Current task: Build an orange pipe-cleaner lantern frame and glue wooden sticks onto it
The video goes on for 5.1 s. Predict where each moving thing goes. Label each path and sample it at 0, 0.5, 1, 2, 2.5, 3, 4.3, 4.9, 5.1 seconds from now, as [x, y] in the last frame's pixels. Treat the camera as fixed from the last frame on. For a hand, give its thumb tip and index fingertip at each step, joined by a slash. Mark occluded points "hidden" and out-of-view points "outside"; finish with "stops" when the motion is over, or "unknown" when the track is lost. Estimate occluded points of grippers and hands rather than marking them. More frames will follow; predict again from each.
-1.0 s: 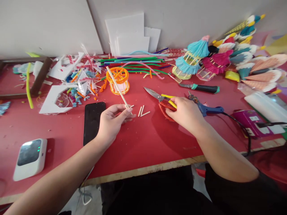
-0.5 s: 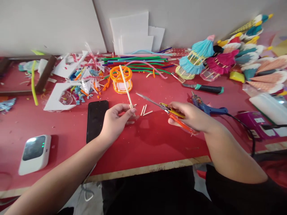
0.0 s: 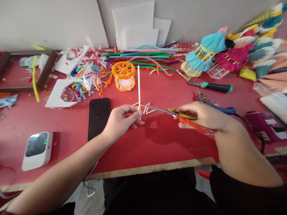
scissors with red and yellow handles: [173, 113] [174, 114] [174, 117] [171, 119] [170, 119] [175, 101] [161, 113] [162, 116] [162, 117]
long wooden stick: [139, 91] [143, 94] [147, 98] [148, 97] [147, 97] [164, 71] [161, 93] [169, 103] [168, 100]
short wooden stick piece: [138, 112] [140, 114] [141, 116] [141, 116] [140, 116] hidden hidden hidden hidden
left hand: [144, 113]/[140, 114] [146, 116]/[142, 117] [148, 119]/[144, 119] [147, 118]/[145, 118] [146, 118]/[144, 118] [135, 111]/[137, 110] [140, 115]/[144, 115] [139, 119]/[150, 119] [143, 120]/[150, 121]
right hand: [174, 126]/[174, 121] [174, 128]/[177, 122] [175, 131]/[180, 127] [171, 133]/[178, 131] [168, 134]/[185, 129] [170, 113]/[184, 117] [159, 120]/[168, 118] [168, 121]/[168, 120] [168, 123]/[168, 121]

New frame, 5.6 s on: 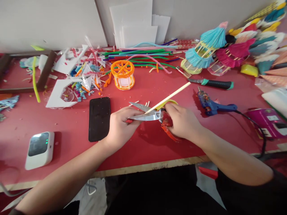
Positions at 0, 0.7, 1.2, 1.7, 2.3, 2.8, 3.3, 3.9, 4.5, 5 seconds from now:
scissors with red and yellow handles: [159, 114] [159, 114] [160, 114] [160, 115] [160, 115] [160, 114] [159, 114] [159, 115] [158, 113] [170, 94]
long wooden stick: [165, 100] [166, 101] [167, 102] [165, 99] [167, 103] [165, 97] [166, 101] [168, 103] [162, 96] [148, 86]
left hand: [138, 117]/[146, 117] [138, 117]/[148, 118] [138, 118]/[148, 118] [140, 117]/[149, 121] [136, 118]/[147, 117] [141, 116]/[149, 117] [138, 118]/[147, 120] [136, 119]/[147, 120] [138, 117]/[149, 117] [137, 107]/[141, 108]
right hand: [164, 120]/[165, 117] [165, 121]/[163, 114] [165, 119]/[164, 115] [165, 123]/[166, 119] [166, 121]/[165, 115] [163, 122]/[165, 118] [165, 121]/[165, 115] [164, 122]/[164, 115] [157, 123]/[162, 114] [169, 105]/[175, 103]

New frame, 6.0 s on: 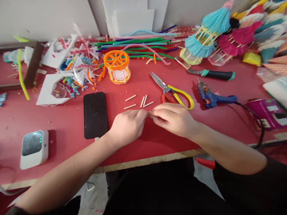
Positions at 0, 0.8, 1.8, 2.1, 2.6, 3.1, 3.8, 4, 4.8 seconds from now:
long wooden stick: [151, 113] [151, 116] [153, 110] [157, 108] [153, 109] [157, 102] [152, 108] [154, 104] [147, 110]
left hand: [141, 118]/[143, 119] [137, 122]/[141, 123] [146, 112]/[150, 116] [144, 111]/[148, 115] [144, 110]/[148, 116] [145, 111]/[148, 112] [142, 114]/[146, 115] [141, 114]/[145, 116] [141, 115]/[146, 112]
right hand: [153, 116]/[152, 118] [151, 117]/[152, 122] [155, 112]/[151, 111] [155, 110]/[153, 110] [156, 111]/[152, 111] [160, 106]/[153, 103] [152, 110]/[148, 109] [150, 111]/[146, 111] [146, 114]/[145, 117]

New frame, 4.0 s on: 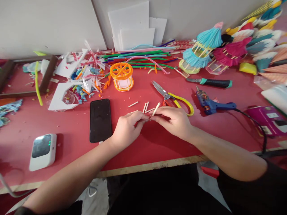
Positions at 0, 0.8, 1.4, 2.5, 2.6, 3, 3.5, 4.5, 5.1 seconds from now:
scissors with red and yellow handles: [168, 96] [168, 96] [168, 96] [167, 96] [167, 96] [167, 96] [167, 96] [181, 101] [173, 109]
long wooden stick: [156, 110] [149, 116] [150, 115] [149, 117] [151, 117] [152, 118] [154, 120] [140, 105] [137, 104]
short wooden stick piece: [148, 118] hidden hidden hidden hidden hidden hidden [142, 115] [138, 113]
left hand: [143, 120]/[148, 122] [143, 120]/[148, 117] [144, 121]/[148, 120] [146, 121]/[148, 122] [146, 121]/[148, 123] [146, 122]/[149, 123] [147, 122]/[150, 123] [147, 115]/[143, 116] [142, 113]/[138, 114]
right hand: [152, 117]/[149, 117] [148, 119]/[147, 122] [147, 120]/[148, 124] [169, 106]/[170, 103] [170, 108]/[174, 102] [172, 110]/[179, 108] [177, 108]/[177, 103] [175, 113]/[193, 106] [170, 119]/[188, 112]

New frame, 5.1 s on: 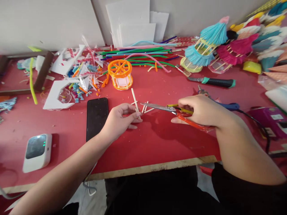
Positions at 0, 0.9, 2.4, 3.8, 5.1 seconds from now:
long wooden stick: [136, 103] [136, 101] [143, 106] stops
left hand: [141, 114]/[137, 114] [143, 112]/[137, 112] [142, 116]/[144, 115] [140, 116]/[142, 115] [140, 116]/[141, 115]
right hand: [170, 120]/[189, 113] [169, 122]/[188, 114] [174, 125]/[189, 115] [174, 123]/[179, 113] [174, 116]/[177, 110]

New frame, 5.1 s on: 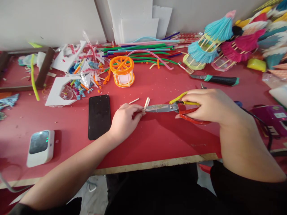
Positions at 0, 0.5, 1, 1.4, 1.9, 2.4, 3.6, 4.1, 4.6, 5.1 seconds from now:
scissors with red and yellow handles: [176, 107] [175, 108] [176, 108] [181, 95] [168, 105] [164, 109] [159, 112] [160, 114] [159, 111] [160, 113]
long wooden stick: [146, 105] [145, 104] [145, 103] [157, 75] [141, 89] [151, 101] [156, 104] [158, 107] [156, 102] [158, 107]
left hand: [141, 113]/[143, 113] [141, 113]/[142, 114] [138, 113]/[142, 112] [130, 104]/[134, 103] [139, 104]/[138, 102] [140, 112]/[146, 112] [137, 114]/[149, 116] [136, 117]/[149, 117] [140, 114]/[148, 117] [136, 117]/[149, 115]
right hand: [176, 114]/[179, 107] [178, 112]/[178, 108] [182, 109]/[184, 110] [177, 105]/[189, 103] [166, 113]/[174, 111] [162, 119]/[168, 111] [163, 118]/[163, 112] [164, 123]/[165, 115] stops

